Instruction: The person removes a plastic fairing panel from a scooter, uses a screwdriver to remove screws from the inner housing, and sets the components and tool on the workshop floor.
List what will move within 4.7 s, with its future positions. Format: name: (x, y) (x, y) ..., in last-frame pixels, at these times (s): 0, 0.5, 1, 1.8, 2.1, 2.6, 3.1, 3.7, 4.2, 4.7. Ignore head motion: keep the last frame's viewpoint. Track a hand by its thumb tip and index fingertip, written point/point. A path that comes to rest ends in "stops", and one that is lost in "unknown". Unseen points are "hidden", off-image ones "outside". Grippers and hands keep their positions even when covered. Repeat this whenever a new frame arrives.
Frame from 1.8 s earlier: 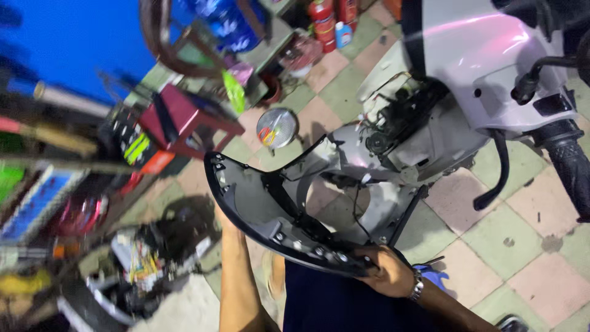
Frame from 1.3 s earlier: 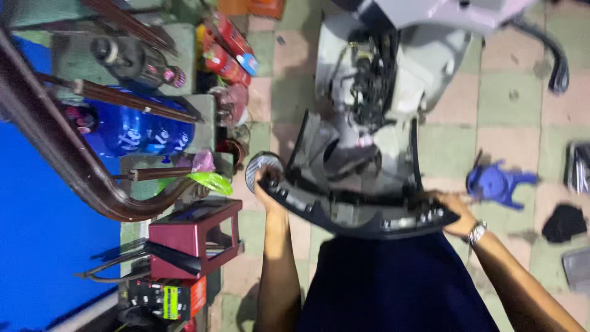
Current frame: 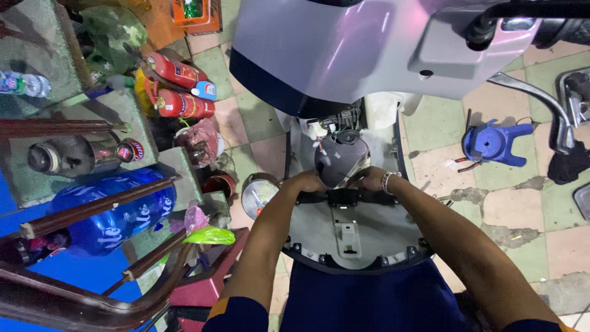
wire with white connector: (319, 148) (361, 135) (359, 145) (338, 153) (341, 160) (346, 154) (344, 156) (342, 155) (344, 152) (339, 148)
left hand: (325, 189)/(323, 180) (349, 190)/(348, 188) (358, 167)/(354, 168) (325, 145)/(324, 149) (341, 151)/(337, 158) (345, 148)/(339, 157) (341, 151)/(335, 154) (343, 148)/(337, 154) (342, 149)/(341, 154) (340, 154)/(335, 156)
right hand: (354, 183)/(354, 179) (358, 141)/(351, 146) (356, 149)/(357, 152) (342, 157)/(341, 155) (346, 165)/(344, 164) (347, 159)/(349, 160) (348, 156)/(348, 162) (347, 155)/(345, 161) (349, 151)/(349, 156) (350, 149)/(348, 151)

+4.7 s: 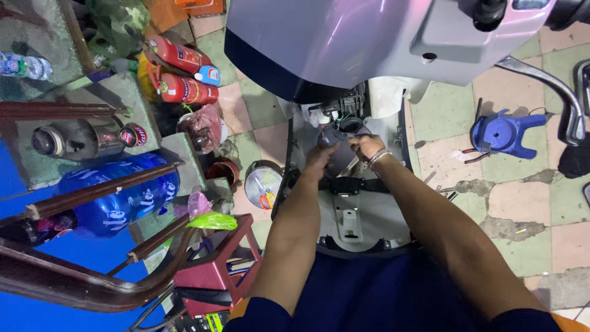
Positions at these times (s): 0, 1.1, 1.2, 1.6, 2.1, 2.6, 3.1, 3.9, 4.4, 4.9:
wire with white connector: (339, 137) (331, 140) (334, 149) (335, 144) (338, 140) (340, 141) (333, 145) stops
left hand: (340, 143)/(336, 145) (327, 133)/(328, 138) (328, 133)/(328, 135) (334, 132)/(331, 137) (338, 130)/(335, 135) (341, 131)/(334, 137) (328, 195)/(328, 189) (349, 183)/(343, 178) (350, 180)/(345, 177) (294, 195)/(288, 192)
right hand: (350, 138)/(348, 140) (332, 145)/(336, 148) (337, 138)/(338, 146) (339, 144)/(339, 145) (342, 139)/(342, 140) (343, 136)/(343, 141) (372, 174)/(382, 158) (398, 205)/(405, 178) (411, 205)/(419, 190) (418, 248)/(415, 215)

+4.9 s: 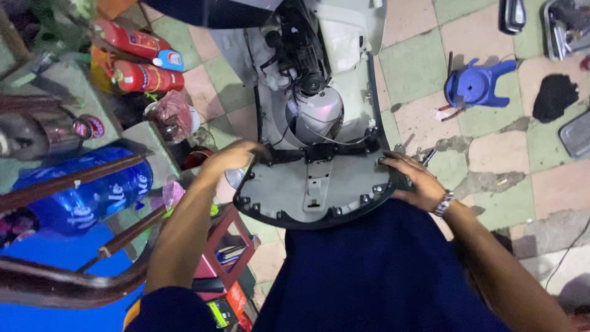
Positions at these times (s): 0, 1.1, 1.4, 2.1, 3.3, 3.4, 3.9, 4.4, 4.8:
grey plastic fairing panel: (318, 168) (281, 130) (286, 140) (291, 217) (319, 153) (321, 150) (315, 164) (304, 182) (311, 177)
left hand: (265, 165)/(259, 164) (221, 102)/(197, 88) (228, 113)/(201, 98) (241, 188)/(210, 165) (265, 172)/(237, 147) (267, 171)/(238, 146) (249, 197)/(235, 175) (246, 215)/(248, 206) (247, 223)/(257, 213)
right hand: (391, 197)/(384, 163) (375, 38)/(396, 36) (360, 68)/(393, 40) (378, 161)/(402, 142) (388, 151)/(409, 124) (390, 146)/(409, 120) (389, 181)/(411, 145) (370, 222)/(383, 212) (369, 221)/(384, 206)

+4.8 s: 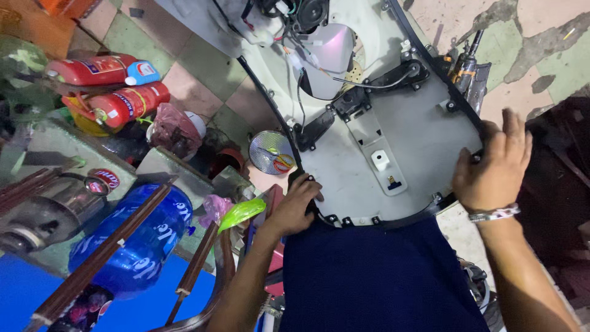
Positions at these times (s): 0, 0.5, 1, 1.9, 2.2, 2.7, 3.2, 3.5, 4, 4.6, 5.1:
grey plastic fairing panel: (367, 131) (370, 128) (371, 135) (369, 132) (372, 131) (363, 138) (364, 118) (340, 41) (308, 23) outside outside
left hand: (308, 213)/(315, 198) (351, 108)/(348, 86) (349, 109)/(346, 92) (352, 99)/(345, 96) (343, 139)/(335, 150) (299, 206)/(306, 190) (287, 162)/(268, 141) (236, 94)/(213, 78) (186, 91)/(185, 75) (198, 41)/(216, 33) (169, 23)/(190, 15)
right hand: (467, 154)/(488, 127) (354, 176)/(360, 153) (353, 180)/(358, 162) (350, 181)/(357, 164) (352, 177)/(360, 152) (491, 136)/(459, 126) outside outside outside unknown

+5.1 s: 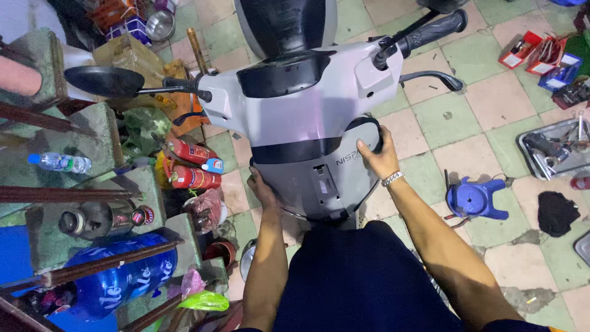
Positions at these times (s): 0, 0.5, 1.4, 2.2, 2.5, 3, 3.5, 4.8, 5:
grey plastic fairing panel: (321, 179) (319, 178) (325, 186) (356, 198) (360, 191) (361, 188) (361, 189) (332, 166) (306, 182)
left hand: (252, 169)/(262, 168) (247, 150)/(260, 148) (257, 138)/(261, 138) (379, 200)/(372, 194) (383, 195)/(376, 185) (385, 194)/(376, 188) (389, 190)/(378, 189) (308, 232)/(307, 230) (276, 230)/(280, 229)
right hand: (358, 146)/(378, 128) (353, 138)/(378, 123) (369, 108)/(369, 108) (360, 163)/(352, 166) (352, 163)/(349, 161) (355, 156)/(354, 157) (356, 157)/(349, 160) (372, 158)/(386, 150) (330, 187)/(353, 174)

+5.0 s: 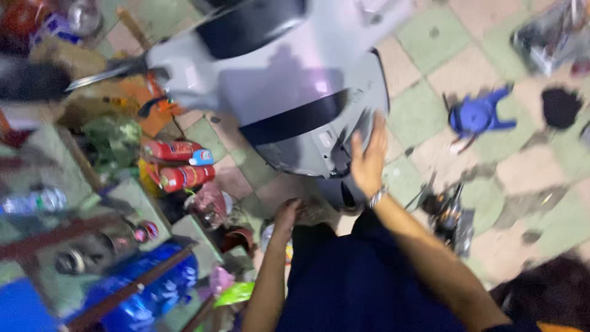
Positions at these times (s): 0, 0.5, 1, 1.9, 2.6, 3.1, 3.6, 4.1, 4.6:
grey plastic fairing panel: (327, 138) (308, 135) (303, 174) (300, 174) (306, 173) (299, 173) (297, 173) (297, 171) (303, 175)
left hand: (299, 200)/(303, 198) (282, 182)/(289, 179) (288, 148)/(292, 145) (292, 145)/(297, 143) (297, 143)/(298, 143) (289, 145)/(288, 144) (289, 148)/(288, 146) (289, 147)/(288, 146) (294, 148)/(298, 146)
right hand: (356, 136)/(378, 115) (282, 205)/(281, 195) (261, 186)/(260, 174) (254, 177)/(258, 168) (260, 178)/(263, 169) (258, 176)/(262, 168) (257, 176)/(259, 168) (255, 174)/(257, 167) (257, 173)/(262, 167)

